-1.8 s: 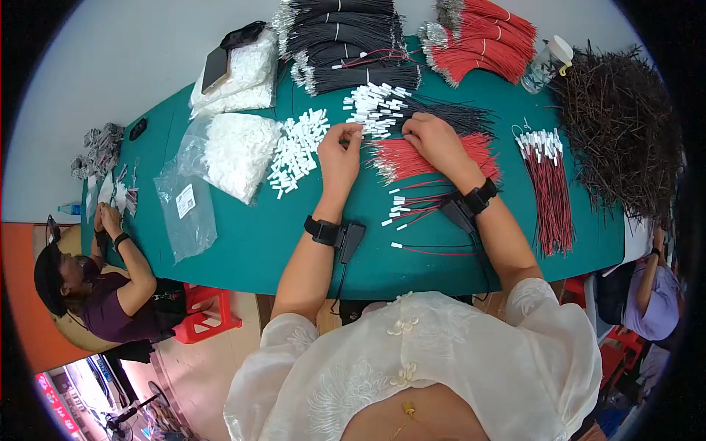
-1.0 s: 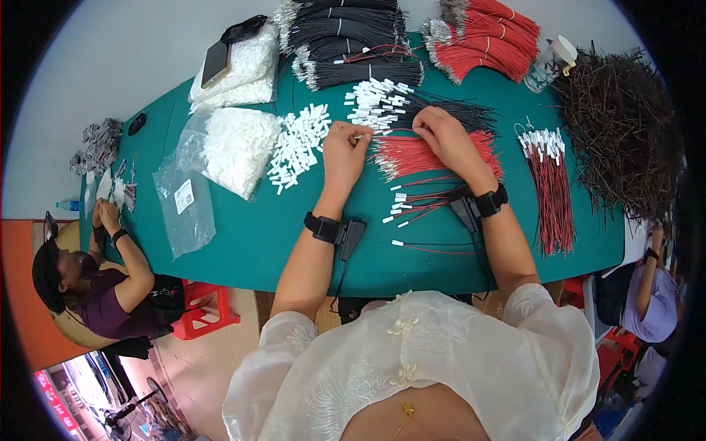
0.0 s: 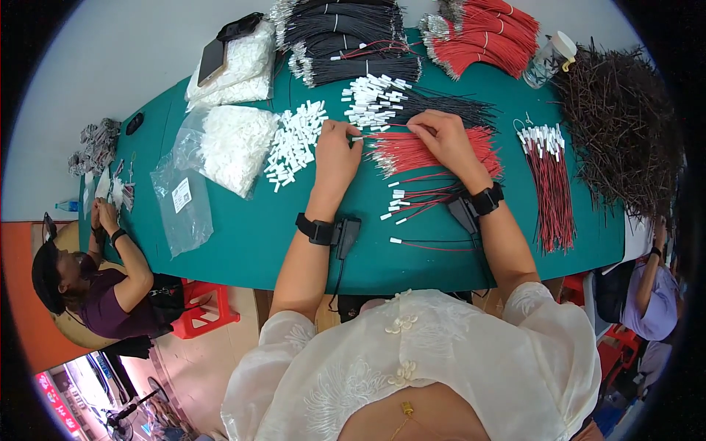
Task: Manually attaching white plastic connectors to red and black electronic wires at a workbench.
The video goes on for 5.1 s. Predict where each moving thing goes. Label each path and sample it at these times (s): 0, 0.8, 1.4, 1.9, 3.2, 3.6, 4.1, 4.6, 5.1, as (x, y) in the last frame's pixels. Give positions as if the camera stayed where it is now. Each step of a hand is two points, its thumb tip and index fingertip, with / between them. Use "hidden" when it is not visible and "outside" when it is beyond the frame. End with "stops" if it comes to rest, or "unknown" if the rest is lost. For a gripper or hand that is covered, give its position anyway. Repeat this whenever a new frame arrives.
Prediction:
left hand: (356, 139)/(354, 131) (374, 129)/(374, 125) (378, 132)/(379, 128) (376, 129)/(379, 120) (380, 136)/(378, 125) (382, 138)/(381, 128) (384, 140)/(384, 131) (361, 121)/(363, 115) (360, 133)/(356, 121)
right hand: (411, 128)/(411, 124) (406, 129)/(404, 123) (399, 131)/(398, 126) (404, 128)/(404, 124) (402, 129)/(403, 124) (402, 133)/(404, 127) (398, 137)/(400, 133) (411, 126)/(411, 121) (412, 145)/(414, 137)

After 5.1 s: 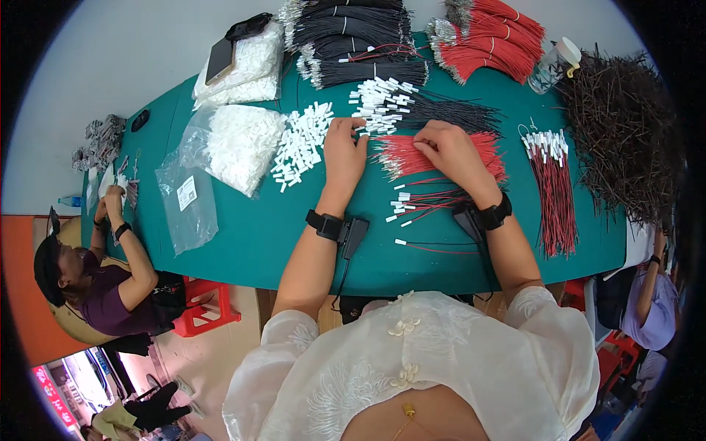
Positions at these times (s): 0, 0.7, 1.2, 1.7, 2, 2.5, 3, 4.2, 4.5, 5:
black wire with white connector: hidden (377, 128) (380, 126) (386, 129) (388, 129) (389, 130) (389, 131) (392, 135) stops
left hand: (366, 135)/(362, 123) (371, 130)/(368, 127) (377, 128)/(380, 119) (378, 128)/(383, 121) (380, 128)/(386, 123) (382, 130)/(388, 125) (381, 129)/(389, 128) (386, 132)/(391, 131) stops

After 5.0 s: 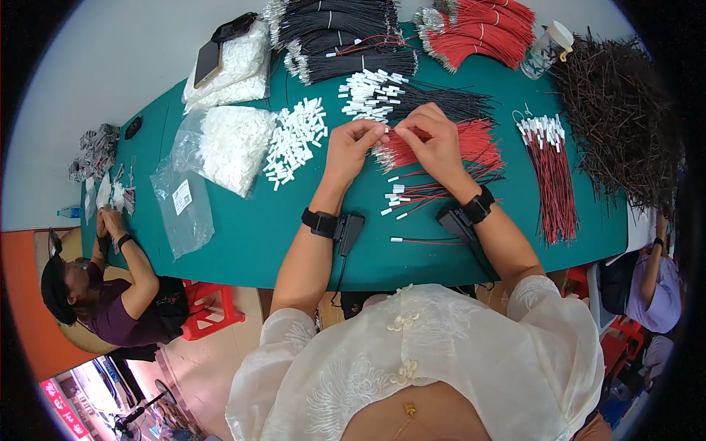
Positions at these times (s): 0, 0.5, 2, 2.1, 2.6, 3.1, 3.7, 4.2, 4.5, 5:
black wire with white connector: hidden hidden (358, 123) (359, 123) (375, 120) (381, 122) (383, 124) (383, 127) stops
left hand: (381, 127)/(386, 128) (381, 128)/(387, 129) (363, 122)/(361, 117) (363, 122)/(361, 118) (369, 121)/(369, 113) (373, 124)/(374, 117) unknown

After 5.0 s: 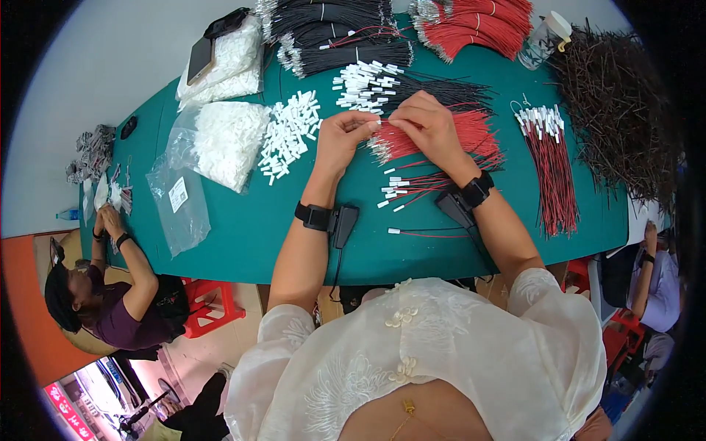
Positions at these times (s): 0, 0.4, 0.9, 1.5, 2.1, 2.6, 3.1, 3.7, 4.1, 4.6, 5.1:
red wire: hidden hidden hidden hidden hidden (381, 130) (382, 120) stops
left hand: (375, 124)/(376, 117) (378, 126)/(379, 119) (378, 121)/(380, 116) (362, 119)/(359, 108) (368, 118)/(365, 112) (366, 114)/(367, 109) (364, 110)/(367, 108) (369, 113)/(375, 112) stops
right hand: (397, 122)/(396, 117) (395, 121)/(396, 115) (394, 119)/(393, 114) (407, 160)/(405, 147) (393, 133)/(393, 124) (392, 133)/(394, 129) (393, 125)/(392, 119) (398, 118)/(396, 111) (398, 117)/(397, 111) (396, 119)/(397, 115) (393, 122)/(394, 119)

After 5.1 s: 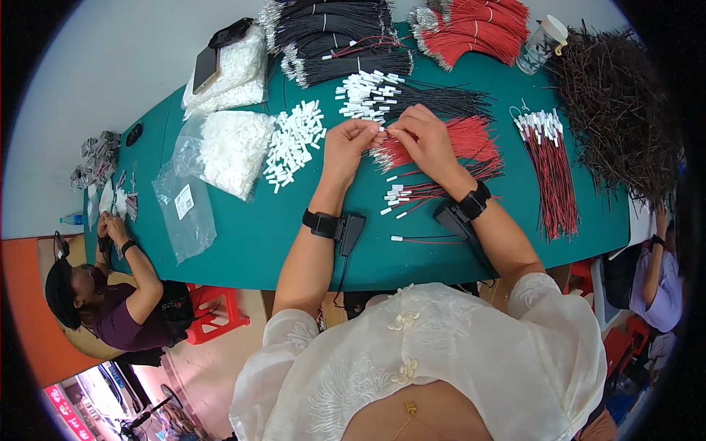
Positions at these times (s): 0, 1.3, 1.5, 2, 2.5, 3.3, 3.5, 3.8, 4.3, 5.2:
left hand: (374, 126)/(378, 124) (373, 125)/(378, 125) (372, 123)/(376, 122) (376, 125)/(380, 124) (371, 124)/(376, 123) (374, 126)/(380, 124) (375, 126)/(381, 125) (377, 126)/(381, 125) (367, 121)/(371, 119) (363, 126)/(360, 115)
right hand: (394, 131)/(396, 128) (394, 133)/(395, 128) (394, 133)/(395, 126) (396, 130)/(397, 125) (397, 129)/(398, 124) (394, 131)/(396, 127) (394, 130)/(396, 127) (394, 130)/(395, 127) (396, 126)/(395, 120) (417, 153)/(418, 145)

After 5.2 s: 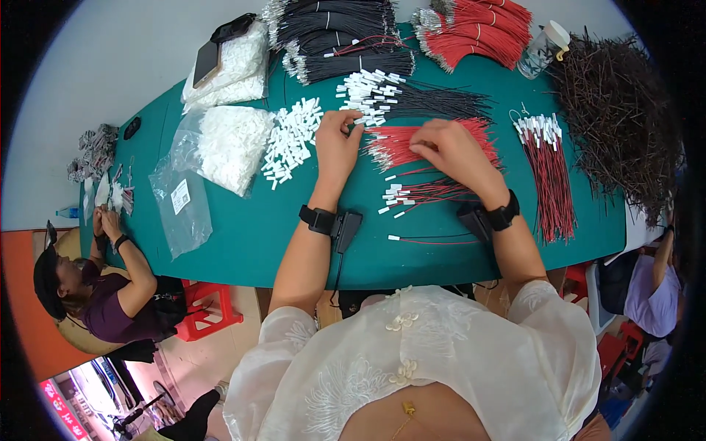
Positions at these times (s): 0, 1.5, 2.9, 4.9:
black wire with white connector: (361, 121) (373, 121) (382, 127) (386, 131)
red wire: hidden (381, 137) (392, 126) (392, 129)
left hand: (362, 125)/(359, 114) (367, 122)/(369, 117) (376, 127)/(381, 126) (379, 131)/(383, 129)
right hand: (415, 153)/(417, 145) (392, 143)/(391, 136) (403, 124)/(406, 122) (399, 129)/(402, 128)

